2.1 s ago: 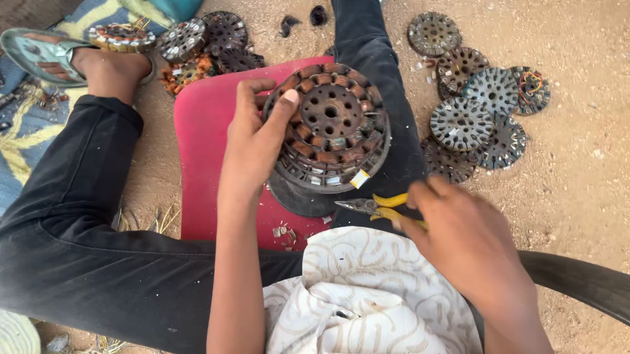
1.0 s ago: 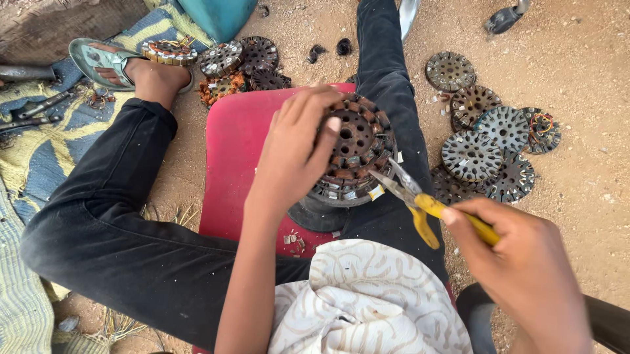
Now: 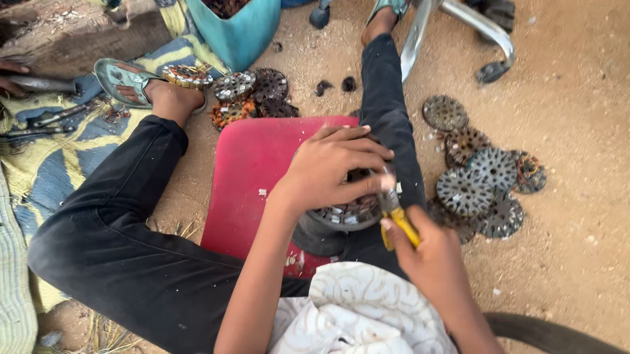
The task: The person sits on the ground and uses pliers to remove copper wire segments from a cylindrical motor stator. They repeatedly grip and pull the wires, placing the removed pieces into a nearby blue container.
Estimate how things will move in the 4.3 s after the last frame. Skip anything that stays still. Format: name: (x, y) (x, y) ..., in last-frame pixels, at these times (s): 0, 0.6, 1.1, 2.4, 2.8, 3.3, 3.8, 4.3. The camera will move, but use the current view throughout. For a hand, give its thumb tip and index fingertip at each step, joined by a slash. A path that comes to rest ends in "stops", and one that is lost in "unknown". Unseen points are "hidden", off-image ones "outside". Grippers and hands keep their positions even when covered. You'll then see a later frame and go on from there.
yellow-handled pliers: (394, 211) (413, 240) (401, 233) (391, 225) (377, 252) (399, 229) (372, 212) (375, 234)
round motor stator with copper windings: (352, 179) (355, 174) (352, 180) (357, 173) (345, 163) (347, 160) (349, 163) (339, 157)
left hand: (386, 187)/(377, 170) (359, 149)/(369, 137) (386, 177)/(365, 169) (367, 140)/(356, 146) (416, 172)/(382, 179) (330, 122)/(314, 125) (331, 131)/(316, 133) (391, 159)/(363, 175)
right hand: (386, 224)/(403, 231) (421, 255)/(430, 247) (400, 247)/(409, 228) (379, 223)/(375, 236) (363, 256)/(375, 239) (408, 256)/(407, 225) (359, 222)/(380, 217) (370, 247)/(381, 222)

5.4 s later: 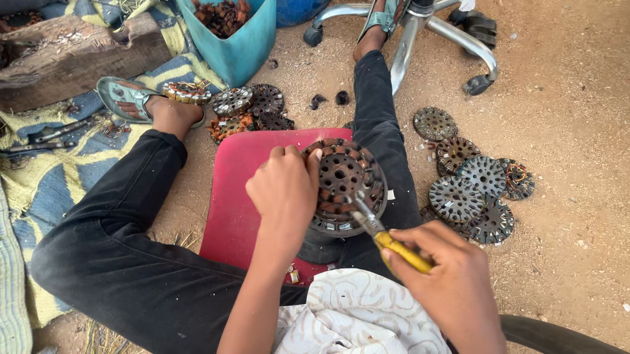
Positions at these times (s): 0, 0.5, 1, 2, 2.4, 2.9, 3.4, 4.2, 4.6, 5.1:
yellow-handled pliers: (382, 236) (398, 224) (390, 225) (398, 234) (387, 227) (380, 217) (378, 237) (382, 249) (384, 242) (372, 234)
bunch of copper wire pieces: hidden hidden hidden (298, 149) (308, 152) (327, 166) (353, 186) (303, 157) (306, 157) (319, 168)
left hand: (316, 153)/(293, 166) (317, 157)/(291, 174) (322, 158)/(295, 173) (317, 136)/(312, 137) (323, 142)/(312, 147) (320, 140)/(311, 142) (398, 190)/(370, 192) (316, 142)/(316, 138) (317, 148)/(314, 142) (314, 148)/(305, 152)
right hand: (389, 256)/(395, 237) (396, 237)/(400, 216) (381, 224)/(386, 229) (402, 252)/(404, 231) (393, 241)/(392, 231) (366, 226)/(382, 233) (364, 246)/(378, 255) (384, 270)/(393, 242) (382, 260)/(394, 235) (362, 244)/(382, 239)

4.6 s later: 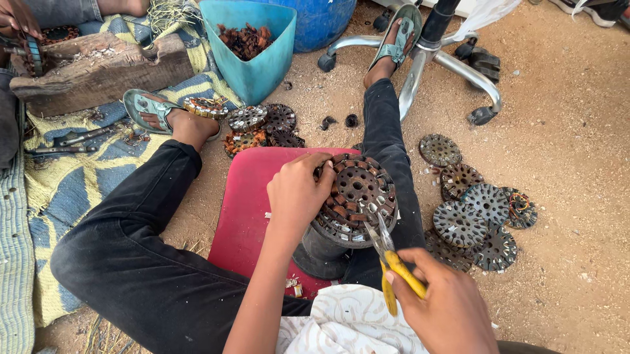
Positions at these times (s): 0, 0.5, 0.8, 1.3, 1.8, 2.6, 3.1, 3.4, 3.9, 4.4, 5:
yellow-handled pliers: (390, 258) (378, 250) (377, 247) (389, 252) (377, 254) (380, 255) (397, 244) (406, 241) (389, 244) (404, 242) (410, 248)
bunch of copper wire pieces: (319, 172) (331, 183) (340, 191) (356, 205) (308, 166) (320, 172) (334, 168) (342, 166) (357, 161) (365, 195) (333, 171)
left hand: (330, 164)/(328, 158) (327, 164)/(318, 168) (327, 162)/(322, 165) (390, 216)/(381, 215) (325, 159)/(320, 145) (330, 169)/(332, 159) (333, 190)/(319, 192) (338, 163)/(329, 160) (371, 162)/(369, 154) (397, 208)/(399, 185) (322, 139)/(337, 160)
right hand: (388, 274)/(399, 251) (368, 259)/(388, 256) (365, 251)/(369, 259) (373, 258)/(378, 265) (379, 269)/(382, 256) (381, 270)/(390, 250) (396, 261)/(405, 239) (401, 252)/(410, 230) (381, 245)/(400, 246) (392, 239)/(404, 240) (403, 262)/(407, 237)

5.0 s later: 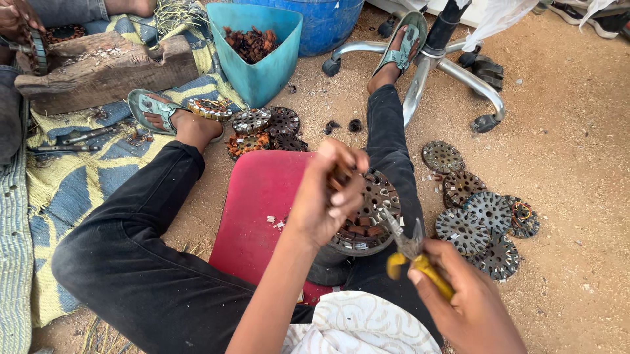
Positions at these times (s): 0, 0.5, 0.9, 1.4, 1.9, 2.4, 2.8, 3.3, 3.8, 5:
yellow-handled pliers: (415, 259) (407, 272) (392, 259) (391, 252) (394, 258) (393, 257) (384, 247) (400, 254) (384, 280) (381, 241)
bunch of copper wire pieces: (339, 179) (339, 162) (356, 169) (356, 173) (344, 181) (355, 161) (363, 173) (361, 192) (370, 174) (368, 169)
left hand: (328, 146)/(343, 167) (361, 160)/(361, 148) (374, 172)/(372, 164) (379, 171)/(369, 167) (376, 174)/(367, 181) (389, 166)/(370, 164) (395, 181)/(376, 175) (393, 206)/(393, 201) (391, 181)/(379, 167) (388, 171)/(375, 161)
right hand: (409, 273)/(413, 247) (414, 299)/(412, 263) (389, 277)/(405, 260) (377, 260)/(393, 260) (394, 274)/(401, 258) (403, 277)/(404, 257) (367, 262)/(382, 259) (390, 268)/(398, 258) (397, 307)/(398, 279) (369, 251)/(389, 254)

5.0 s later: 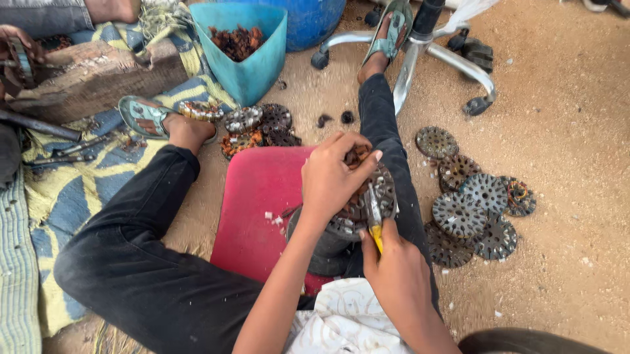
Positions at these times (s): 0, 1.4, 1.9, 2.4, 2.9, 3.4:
yellow-handled pliers: (375, 226) (366, 231) (365, 231) (370, 241) (376, 247) (407, 254)
round motor stator with copper windings: (360, 191) (354, 191) (361, 195) (347, 185) stops
bunch of copper wire pieces: (356, 155) (347, 149) (359, 156) (366, 169) (373, 189) (257, 159)
left hand: (376, 156)/(363, 147) (375, 143)/(365, 142) (386, 154)/(374, 148) (392, 165)/(381, 160) (401, 190)/(391, 173) (226, 137)/(246, 132)
right hand: (364, 236)/(384, 239) (364, 237)/(381, 232) (353, 234)/(371, 236) (360, 243)/(369, 241) (363, 248)/(376, 239) (407, 273)/(414, 252)

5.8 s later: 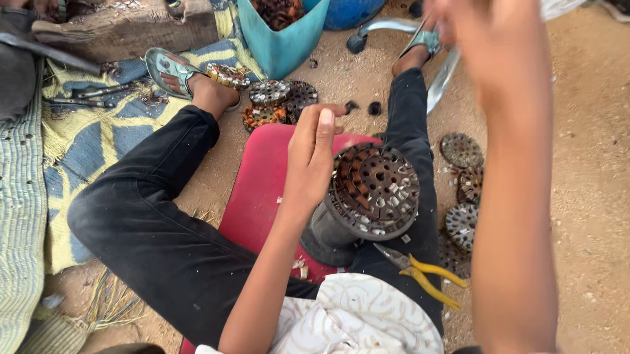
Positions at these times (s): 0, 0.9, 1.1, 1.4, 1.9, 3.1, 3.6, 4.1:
yellow-handled pliers: (413, 266) (413, 266) (413, 266) (414, 269) (455, 252) (421, 231) (422, 233) (455, 232)
round motor stator with copper windings: (377, 180) (372, 186) (386, 186) (389, 190) (385, 192) (384, 193) (386, 194) (391, 194)
left hand: (325, 112)/(340, 111) (364, 147)/(357, 125) (367, 231)/(388, 144) (369, 231)/(409, 159) (385, 231)/(389, 149) (399, 238)/(408, 179) (396, 240)/(407, 172) (410, 251)/(429, 151)
right hand: (439, 38)/(440, 22) (371, 237)/(366, 156) (406, 284)/(424, 236) (420, 293)/(432, 269) (462, 264)/(462, 249) (408, 245)/(416, 242) (415, 238)/(403, 244) (428, 230)/(438, 231)

